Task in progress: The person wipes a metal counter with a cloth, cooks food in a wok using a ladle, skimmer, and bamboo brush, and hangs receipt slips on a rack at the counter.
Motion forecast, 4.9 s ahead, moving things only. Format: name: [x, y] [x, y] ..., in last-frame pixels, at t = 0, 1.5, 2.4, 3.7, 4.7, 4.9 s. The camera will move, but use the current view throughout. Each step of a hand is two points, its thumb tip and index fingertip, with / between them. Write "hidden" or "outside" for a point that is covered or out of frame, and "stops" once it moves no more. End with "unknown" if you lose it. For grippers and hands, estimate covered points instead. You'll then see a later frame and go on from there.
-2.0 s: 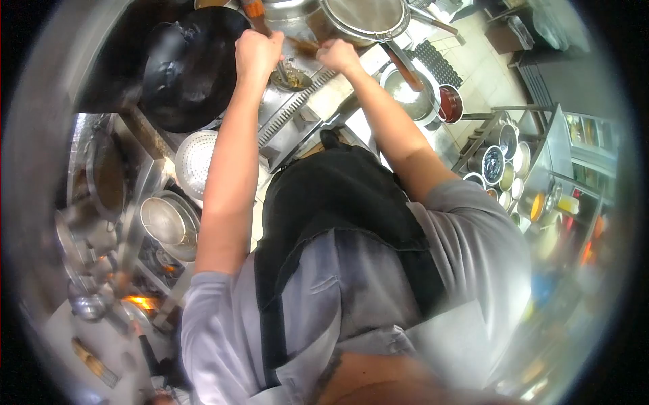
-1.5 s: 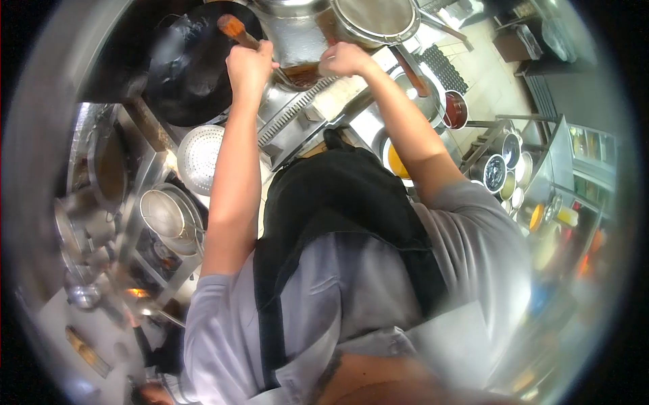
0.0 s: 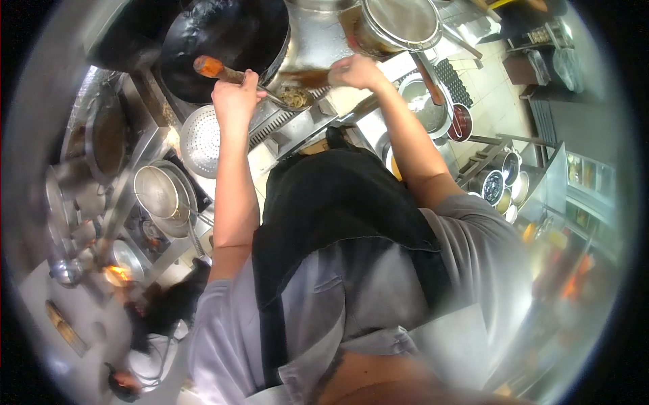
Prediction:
metal ladle with wooden handle: [260, 89] [229, 114] [240, 123] [262, 358] [226, 347] [214, 352]
bamboo wok brush: [314, 78] [288, 97] [360, 43] hidden hidden hidden
left hand: [252, 70]/[256, 86] [220, 96]/[223, 103] [204, 147]/[214, 137] [264, 368]/[264, 362] [231, 352]/[234, 346] [217, 348]/[220, 347]
right hand: [335, 79]/[333, 71] [309, 94]/[302, 86] [376, 60]/[381, 50] [307, 264]/[297, 257] [232, 337]/[234, 336] [220, 345]/[222, 344]

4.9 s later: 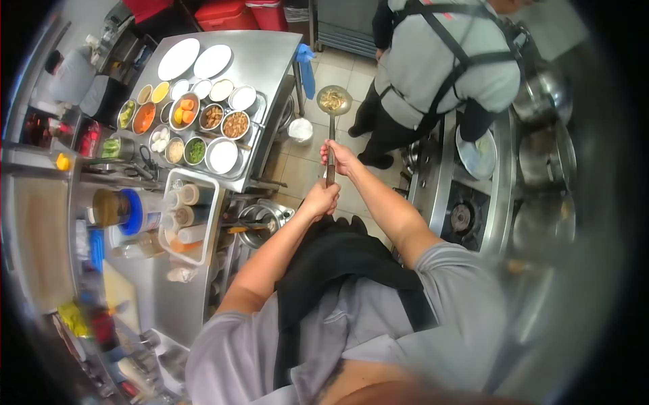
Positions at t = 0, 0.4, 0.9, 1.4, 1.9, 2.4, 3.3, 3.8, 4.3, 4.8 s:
metal ladle with wooden handle: [332, 137] [325, 64] [309, 24] [301, 12] [300, 15] [298, 10] [340, 114] [358, 204] [391, 317] outside
left hand: [340, 186]/[337, 190] [336, 85]/[326, 98] [280, 66]/[261, 50] [278, 61]/[265, 47] unknown
right hand: [324, 142]/[323, 148] [324, 80]/[322, 84] [311, 32]/[312, 32] [302, 20]/[305, 19] [302, 27]/[304, 26] [305, 22]/[305, 21] [340, 125]/[342, 134] [364, 233]/[363, 235] [376, 355]/[372, 351] outside

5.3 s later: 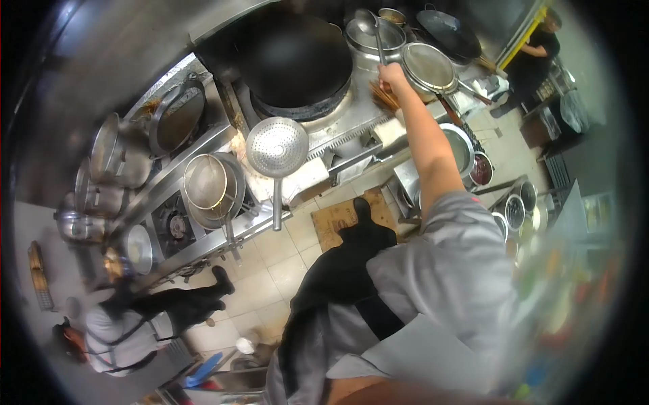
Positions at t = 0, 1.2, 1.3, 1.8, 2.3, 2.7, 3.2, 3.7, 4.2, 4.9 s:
metal ladle with wooden handle: [380, 51] [384, 34] [379, 43] [386, 39] [393, 52] [387, 54] [383, 43] [394, 40] [397, 54] [353, 87]
left hand: [298, 302]/[298, 304] [318, 251]/[315, 257] [315, 250]/[311, 255] [301, 164]/[294, 173] [312, 163]/[302, 169] [295, 195]/[277, 196] [283, 197]/[271, 199] [291, 199]/[285, 205] [289, 195]/[283, 202] [288, 195]/[281, 202]
right hand: [378, 67]/[379, 77] [387, 49]/[387, 53] [385, 51]/[384, 53] [397, 38]/[390, 42] [410, 63]/[406, 69] [411, 78]/[415, 87] [386, 47]/[386, 46] [405, 40]/[394, 43] [421, 60]/[410, 63] [394, 114]/[390, 123]

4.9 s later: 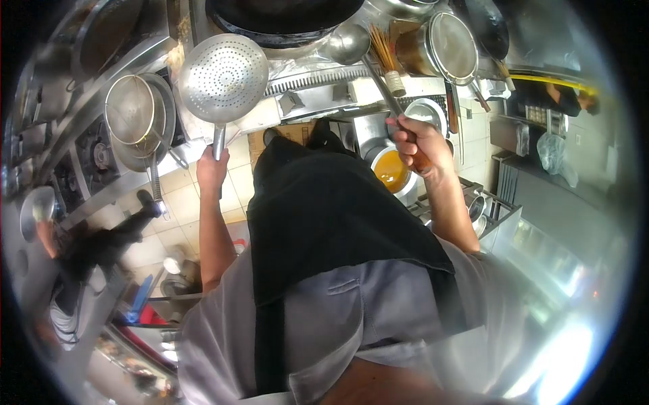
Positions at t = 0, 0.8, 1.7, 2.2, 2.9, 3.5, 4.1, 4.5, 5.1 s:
metal ladle with wooden handle: [381, 86] [427, 62] [422, 69] [413, 65] [423, 66] hidden hidden hidden hidden
large black wok: [284, 10] [284, 10] [284, 10] [284, 10] [317, 41] [308, 71] [235, 226] hidden hidden
left hand: [226, 150]/[216, 154] [231, 144]/[218, 148] [272, 167]/[267, 174] [314, 77]/[299, 57] [363, 127]/[353, 128] [350, 146]/[354, 133] [278, 285]/[272, 275] [256, 299]/[253, 292] [281, 270]/[281, 264]
right hand: [404, 117]/[392, 123] [419, 106]/[423, 99] [407, 105]/[413, 103] [399, 105]/[404, 107] [397, 144]/[404, 140] [371, 172]/[369, 167] [265, 276]/[258, 261] [223, 295]/[213, 287] [194, 216]/[196, 210]

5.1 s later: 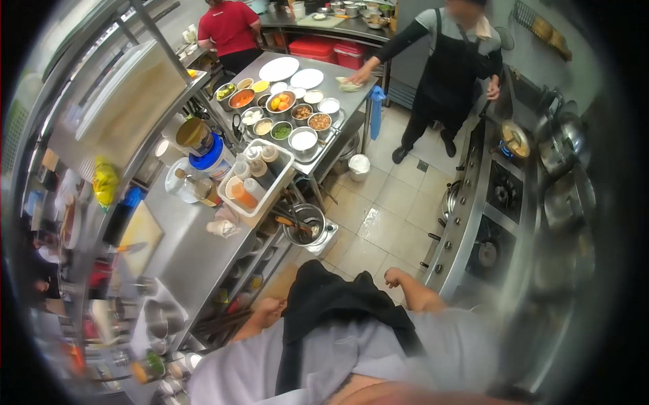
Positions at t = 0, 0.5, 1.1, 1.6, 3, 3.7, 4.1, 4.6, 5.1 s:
left hand: [282, 300]/[285, 301] [288, 276]/[285, 281] [297, 277]/[295, 272] [311, 258]/[308, 257] [112, 235]/[113, 232] [148, 250]/[156, 238] [151, 258]/[165, 246] [152, 244]/[163, 229] [152, 245]/[165, 231]
right hand: [383, 280]/[383, 282] [387, 260]/[387, 270] [388, 280]/[392, 281] [374, 261]/[380, 262] [348, 304]/[342, 301] [223, 268]/[226, 263] [219, 269]/[219, 265] stops

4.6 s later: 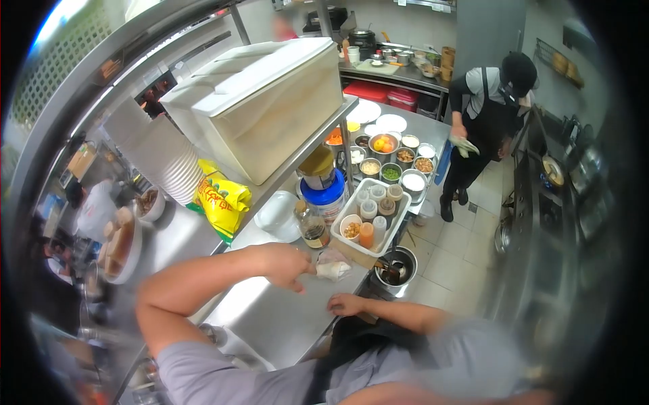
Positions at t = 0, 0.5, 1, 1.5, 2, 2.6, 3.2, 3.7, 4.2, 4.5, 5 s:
left hand: [300, 291]/[311, 271] [303, 292]/[316, 273] [302, 292]/[315, 274] [372, 287]/[369, 278] [480, 261]/[463, 261] [480, 161]/[476, 169] [436, 126]/[423, 117] [426, 120]/[407, 116] [420, 117]/[407, 114] [425, 119]/[407, 115] [411, 115]/[406, 121]
right hand: [334, 313]/[330, 309] [335, 313]/[331, 310] [335, 313]/[329, 310] [414, 314]/[410, 314] [479, 281]/[476, 281] [474, 188]/[472, 192] [450, 144]/[448, 147] [423, 92]/[423, 94] [408, 80]/[405, 72] stops

